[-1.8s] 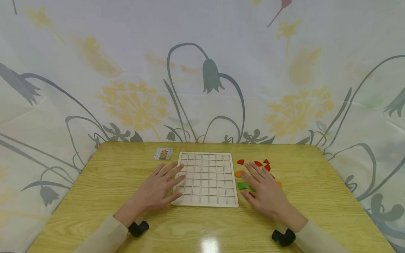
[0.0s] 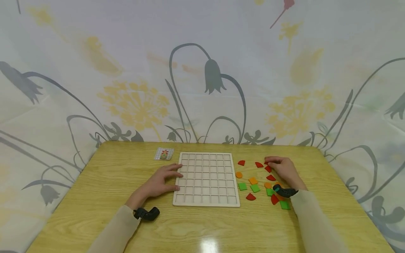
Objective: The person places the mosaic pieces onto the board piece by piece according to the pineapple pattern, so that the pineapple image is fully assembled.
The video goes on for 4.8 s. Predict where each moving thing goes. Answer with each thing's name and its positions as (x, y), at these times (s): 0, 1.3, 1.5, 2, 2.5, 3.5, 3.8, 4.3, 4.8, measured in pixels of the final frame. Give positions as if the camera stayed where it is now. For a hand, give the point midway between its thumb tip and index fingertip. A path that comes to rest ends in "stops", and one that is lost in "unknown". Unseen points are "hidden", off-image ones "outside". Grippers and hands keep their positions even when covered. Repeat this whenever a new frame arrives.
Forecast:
red triangle tile: (266, 162) (268, 160) (270, 159) (246, 156) (213, 160) (206, 164) stops
right hand: (267, 161) (269, 159) (269, 158) (246, 156) (213, 160) (208, 164) (208, 164) (209, 163) (226, 155)

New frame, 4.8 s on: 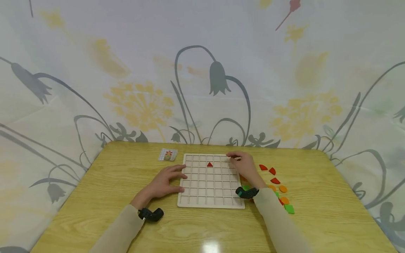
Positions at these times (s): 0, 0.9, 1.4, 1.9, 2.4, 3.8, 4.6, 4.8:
orange square tile: (257, 184) (257, 184) (256, 184) (257, 185) (259, 182) (215, 170) (210, 170) (210, 170)
right hand: (230, 157) (266, 170) (257, 182) (258, 184) (258, 183) (218, 170) (213, 171) (213, 171)

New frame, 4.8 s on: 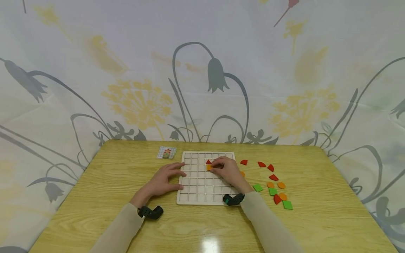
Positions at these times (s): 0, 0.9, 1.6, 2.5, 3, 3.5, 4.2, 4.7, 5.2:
red quarter-circle tile: (271, 168) (271, 168) hidden (270, 168) (271, 168) (274, 167) (277, 163) (259, 162) (241, 162)
right hand: (212, 168) (216, 163) (254, 157) (271, 165) (271, 165) (273, 165) (274, 162) (258, 161) (241, 162)

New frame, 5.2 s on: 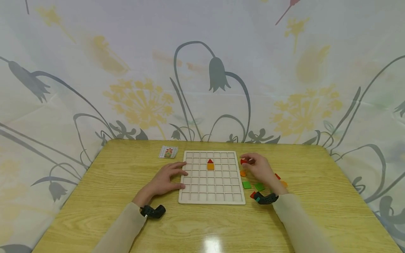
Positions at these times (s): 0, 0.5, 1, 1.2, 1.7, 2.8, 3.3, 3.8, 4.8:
red quarter-circle tile: (243, 162) (224, 162) (217, 163) (217, 165) stops
right hand: (242, 161) (226, 161) (219, 162) (219, 164) (219, 165) (219, 166) (219, 166) (219, 166) (262, 156)

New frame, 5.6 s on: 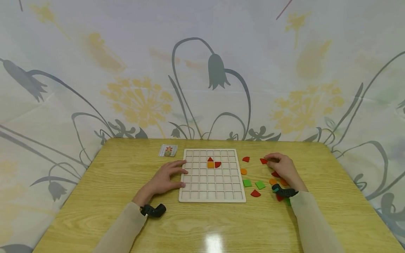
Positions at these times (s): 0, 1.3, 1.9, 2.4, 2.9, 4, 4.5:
red quarter-circle tile: (263, 161) (263, 158) (243, 159) (226, 161) (216, 162) (204, 163) (202, 164)
right hand: (266, 159) (264, 156) (244, 159) (226, 161) (217, 162) (206, 161) (205, 163)

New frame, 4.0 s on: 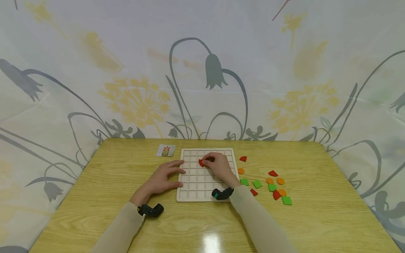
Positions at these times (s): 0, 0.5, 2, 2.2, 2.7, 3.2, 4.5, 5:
right hand: (204, 161) (202, 163) (210, 161) (210, 160) (209, 161) (221, 156) (279, 176) (281, 178)

